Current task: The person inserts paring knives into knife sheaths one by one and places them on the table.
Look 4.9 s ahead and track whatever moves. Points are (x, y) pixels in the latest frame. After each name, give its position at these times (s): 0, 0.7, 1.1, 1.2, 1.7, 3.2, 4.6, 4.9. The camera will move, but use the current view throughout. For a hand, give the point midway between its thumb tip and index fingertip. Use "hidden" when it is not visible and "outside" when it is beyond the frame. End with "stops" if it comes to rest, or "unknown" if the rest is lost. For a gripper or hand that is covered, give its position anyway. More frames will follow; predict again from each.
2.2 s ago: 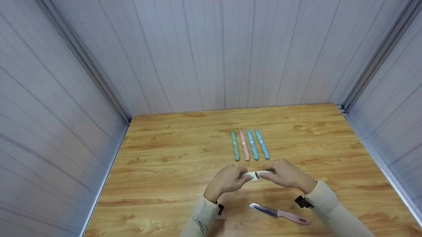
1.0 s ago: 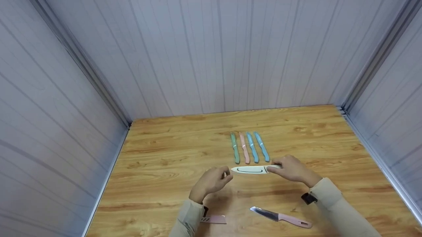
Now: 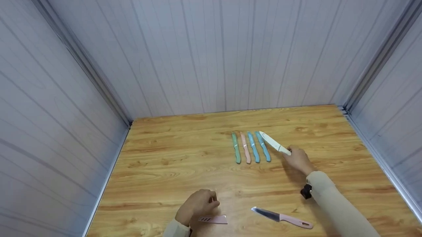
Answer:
cream-handled paring knife: (286, 151) (282, 150) (278, 149) (278, 149) (277, 149) (280, 153) stops
large pink-handled paring knife: (282, 217) (282, 217) (282, 217) (282, 217) (282, 217) (281, 217) (281, 215) (277, 198)
pink slotted knife sheath: (214, 219) (216, 220) (217, 220) (218, 220) (216, 218) (225, 178) (236, 165) (235, 165)
left hand: (216, 203) (215, 224) (216, 221) (216, 220) (216, 217) (221, 183) (230, 171) (230, 172)
right hand: (282, 152) (279, 149) (276, 149) (275, 149) (275, 148) (277, 213) (279, 214) (275, 198)

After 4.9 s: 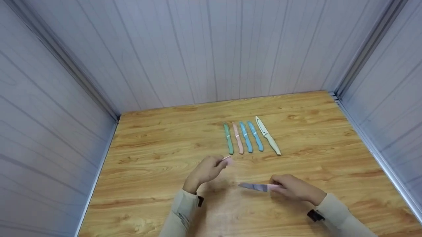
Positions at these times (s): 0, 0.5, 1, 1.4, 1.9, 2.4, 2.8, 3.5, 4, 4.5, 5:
large pink-handled paring knife: (270, 188) (273, 166) (270, 162) (271, 162) (273, 164) (273, 165) (272, 167) (269, 168) (266, 169) (263, 170) (262, 171)
pink slotted knife sheath: (226, 161) (230, 163) (229, 164) (231, 164) (231, 165) (235, 168) (236, 169) (239, 171) (242, 173) stops
left hand: (223, 164) (226, 166) (227, 167) (227, 166) (228, 168) (232, 170) (232, 171) (234, 173) (238, 174) stops
right hand: (268, 188) (270, 165) (267, 162) (268, 162) (269, 163) (269, 165) (268, 165) (265, 167) (262, 169) (259, 171) (257, 171)

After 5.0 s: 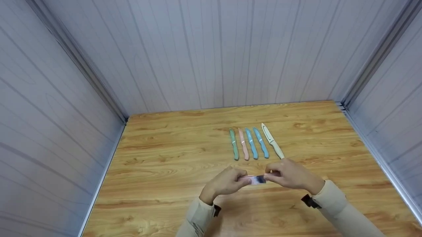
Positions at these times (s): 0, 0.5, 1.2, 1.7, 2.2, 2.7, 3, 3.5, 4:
large pink-handled paring knife: (268, 177) (266, 176) (265, 176) (264, 175) (265, 175) (265, 174) (265, 173) (280, 163) (298, 144)
pink slotted knife sheath: (249, 180) (249, 179) (250, 178) (250, 178) (252, 177) (253, 177) (253, 177) (260, 163) (284, 135)
left hand: (245, 181) (246, 181) (247, 180) (248, 180) (249, 180) (251, 180) (251, 179) (235, 173) (225, 175)
right hand: (263, 177) (262, 177) (260, 176) (259, 176) (259, 175) (259, 175) (258, 174) (273, 163) (291, 143)

